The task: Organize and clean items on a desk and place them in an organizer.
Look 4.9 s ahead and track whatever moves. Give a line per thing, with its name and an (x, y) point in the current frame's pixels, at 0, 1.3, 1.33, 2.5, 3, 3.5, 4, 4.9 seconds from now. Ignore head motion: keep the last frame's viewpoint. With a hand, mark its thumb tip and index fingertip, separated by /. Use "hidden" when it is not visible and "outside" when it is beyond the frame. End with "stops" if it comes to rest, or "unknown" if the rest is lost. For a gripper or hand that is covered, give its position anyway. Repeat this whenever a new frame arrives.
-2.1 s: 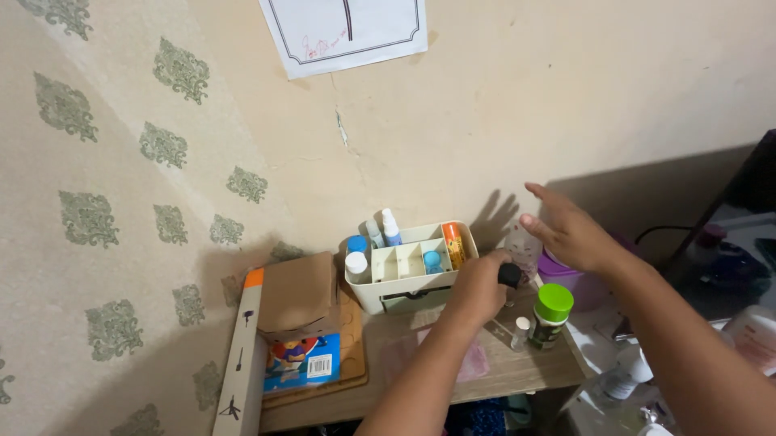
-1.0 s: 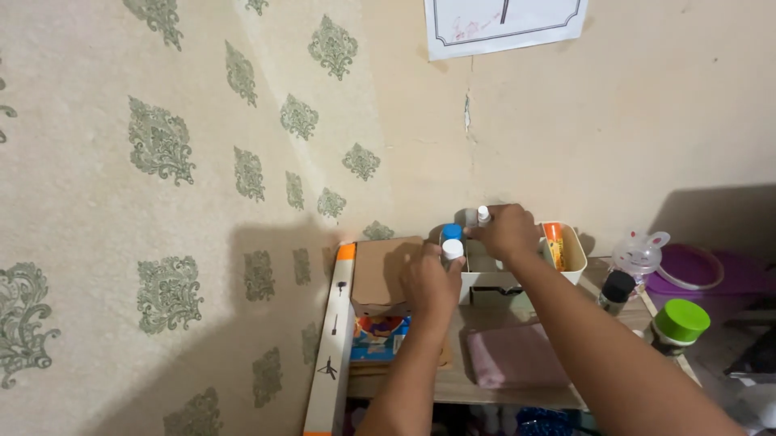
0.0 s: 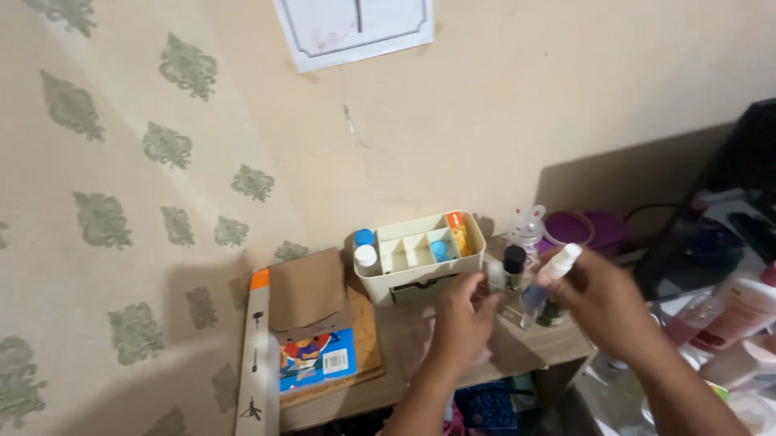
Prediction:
small bottle with frosted cap: (495, 280) (510, 277) stops
clear bottle with blue cap: (364, 240) (364, 240) (364, 240) (358, 222) (490, 293) (505, 309) (517, 304) (517, 304)
clear bottle with white cap: (366, 259) (366, 259) (366, 259) (366, 259) (366, 259) (366, 259) (369, 254) (579, 325)
left hand: (496, 297)/(493, 279) (396, 276)/(392, 262) (390, 271)/(381, 258) (390, 267)/(365, 263) (389, 269)/(364, 262) (391, 272)/(365, 263) (385, 266)/(369, 266) (485, 315)/(465, 295)
right hand: (535, 284)/(541, 271) (553, 258)/(548, 240) (553, 257)/(549, 237) (359, 220)/(347, 198) (485, 294)/(474, 266) (494, 306)/(480, 268) (362, 259)/(372, 252) (570, 322)/(597, 289)

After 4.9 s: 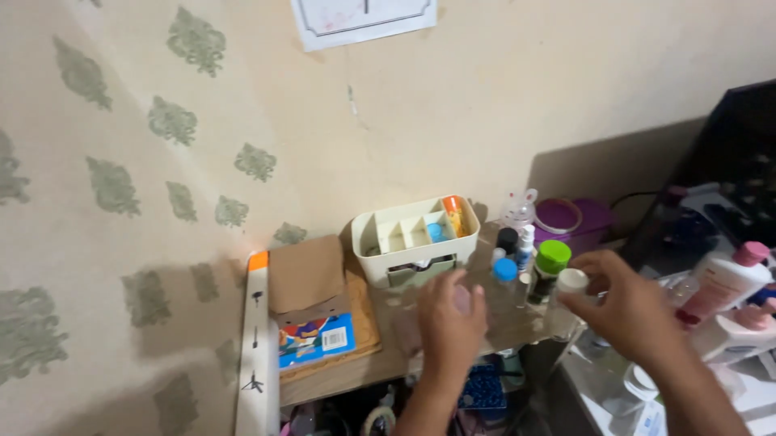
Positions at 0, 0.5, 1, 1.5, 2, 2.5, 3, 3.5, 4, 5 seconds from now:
orange and yellow tube: (453, 216) (453, 216) (454, 213) (454, 210) (454, 206) (458, 287) (452, 285) stops
left hand: (478, 290)/(460, 272) (459, 255)/(454, 241) (463, 207)/(457, 206) (457, 196)/(446, 190) (457, 210)/(443, 193) (449, 296)/(440, 283) (438, 241)/(436, 233) (445, 231)/(441, 218) (441, 239)/(433, 221) (451, 241)/(446, 224)
right hand: (557, 296)/(582, 266) (557, 308)/(582, 271) (565, 314)/(598, 274) (568, 328)/(592, 288) (577, 330)/(596, 294) (569, 332)/(581, 306) (506, 350)/(505, 331) (525, 349)/(529, 335) (537, 355)/(539, 340) (532, 361)/(530, 347)

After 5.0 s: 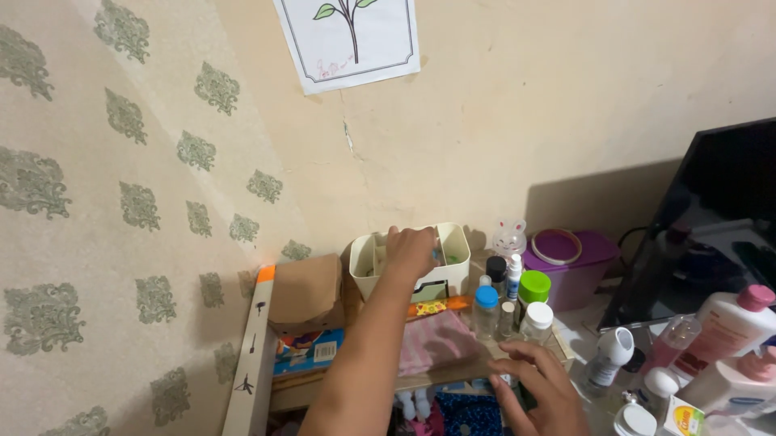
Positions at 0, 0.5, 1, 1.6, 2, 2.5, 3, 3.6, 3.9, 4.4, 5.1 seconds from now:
blue contact lens case: (436, 254) (433, 250) (428, 246) (426, 247) (497, 346) (507, 386) (508, 394) (502, 400) (500, 400) (503, 405) (572, 345)
left hand: (435, 260)/(432, 244) (432, 260)/(430, 238) (431, 260)/(429, 239) (426, 248)/(433, 238) (477, 365)/(482, 350) (486, 418)/(492, 403) (484, 427)/(491, 412) (473, 424)/(477, 412) (473, 404)/(473, 406) (481, 407)/(475, 406) (496, 375)/(489, 355)
right hand: (495, 382)/(494, 367) (505, 382)/(504, 366) (506, 383)/(505, 367) (498, 383)/(497, 367) (540, 368)/(532, 339) (553, 392)/(541, 366) (556, 403)/(543, 375) (552, 412)/(542, 385) (551, 415)/(540, 388) (546, 418)/(539, 392) (587, 340)/(588, 328)

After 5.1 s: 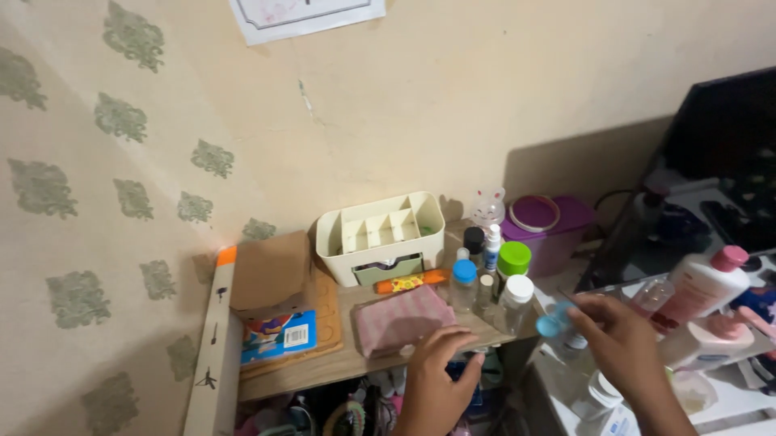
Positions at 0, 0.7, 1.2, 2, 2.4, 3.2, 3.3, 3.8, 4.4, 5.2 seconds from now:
blue contact lens case: (557, 320) (515, 314) stops
pink striped cloth: (403, 320) (403, 320) (377, 353) (319, 209) (318, 217) (347, 218) (349, 198) (384, 184) (358, 243) (365, 269)
left hand: (482, 359)/(474, 338) (384, 355)/(382, 346) (307, 331)/(301, 321) (341, 274)/(325, 259) (336, 271)/(327, 262) (345, 269)/(328, 250) (349, 268)/(329, 250) (350, 265)/(323, 250) (337, 270)/(320, 247) (345, 266)/(322, 248)
right hand: (572, 314)/(573, 301) (509, 327)/(512, 320) (393, 367)/(369, 343) (342, 217)/(321, 197) (325, 226)/(319, 208) (343, 238)/(339, 214) (354, 216)/(346, 191) (385, 201)/(376, 177) (360, 266)/(336, 234) (368, 289)/(367, 259)

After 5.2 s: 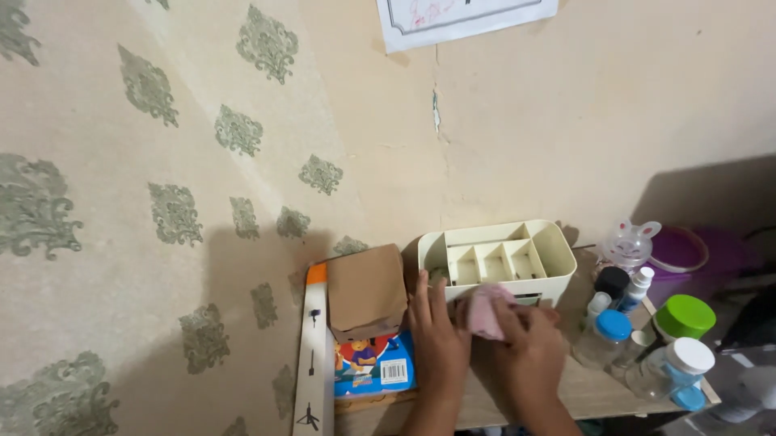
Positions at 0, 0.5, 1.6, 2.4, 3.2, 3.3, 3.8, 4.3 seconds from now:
orange and yellow tube: (509, 332) (509, 332) (509, 332) (509, 332) (436, 294) (401, 279) (504, 393) outside
pink striped cloth: (492, 310) (462, 263) (530, 342) (513, 385) (544, 333) (501, 304) (549, 332) (590, 392)
left hand: (464, 302)/(439, 280) (456, 306)/(432, 275) (476, 308)/(468, 298) (483, 324)/(478, 308) (420, 315)/(426, 321) (412, 307)/(423, 309) (511, 403)/(506, 372) outside/(550, 401)
right hand: (489, 332)/(493, 298) (452, 259)/(462, 251) (527, 361)/(536, 317) (523, 394)/(519, 364) (544, 355)/(547, 320) (514, 334)/(516, 290) (514, 371)/(510, 331) (566, 417)/(553, 390)

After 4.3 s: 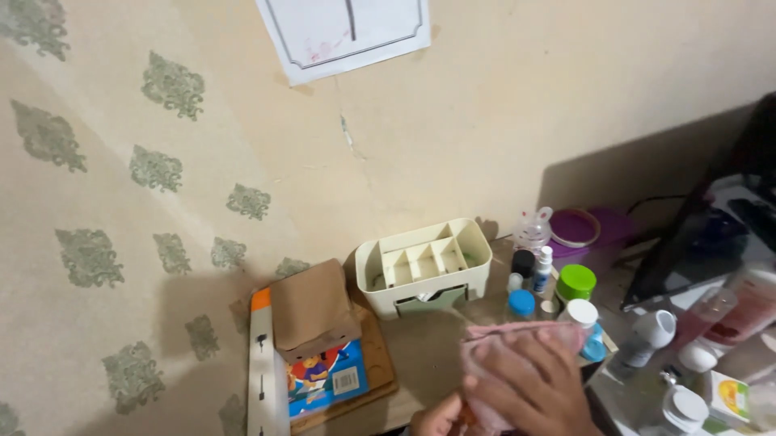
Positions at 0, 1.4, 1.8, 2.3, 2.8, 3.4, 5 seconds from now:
orange and yellow tube: (468, 419) outside outside (607, 364) (537, 425) (526, 422) hidden
pink striped cloth: (509, 361) outside (601, 430) outside (573, 416) (561, 424) (525, 422)
left hand: (490, 413)/(488, 378) outside/(534, 427) outside/(497, 405) outside/(511, 410) outside/(509, 410) outside/(523, 426) unknown
right hand: (495, 387)/(478, 365) outside outside/(570, 405) outside outside/(554, 396) outside/(551, 401) outside/(528, 403)

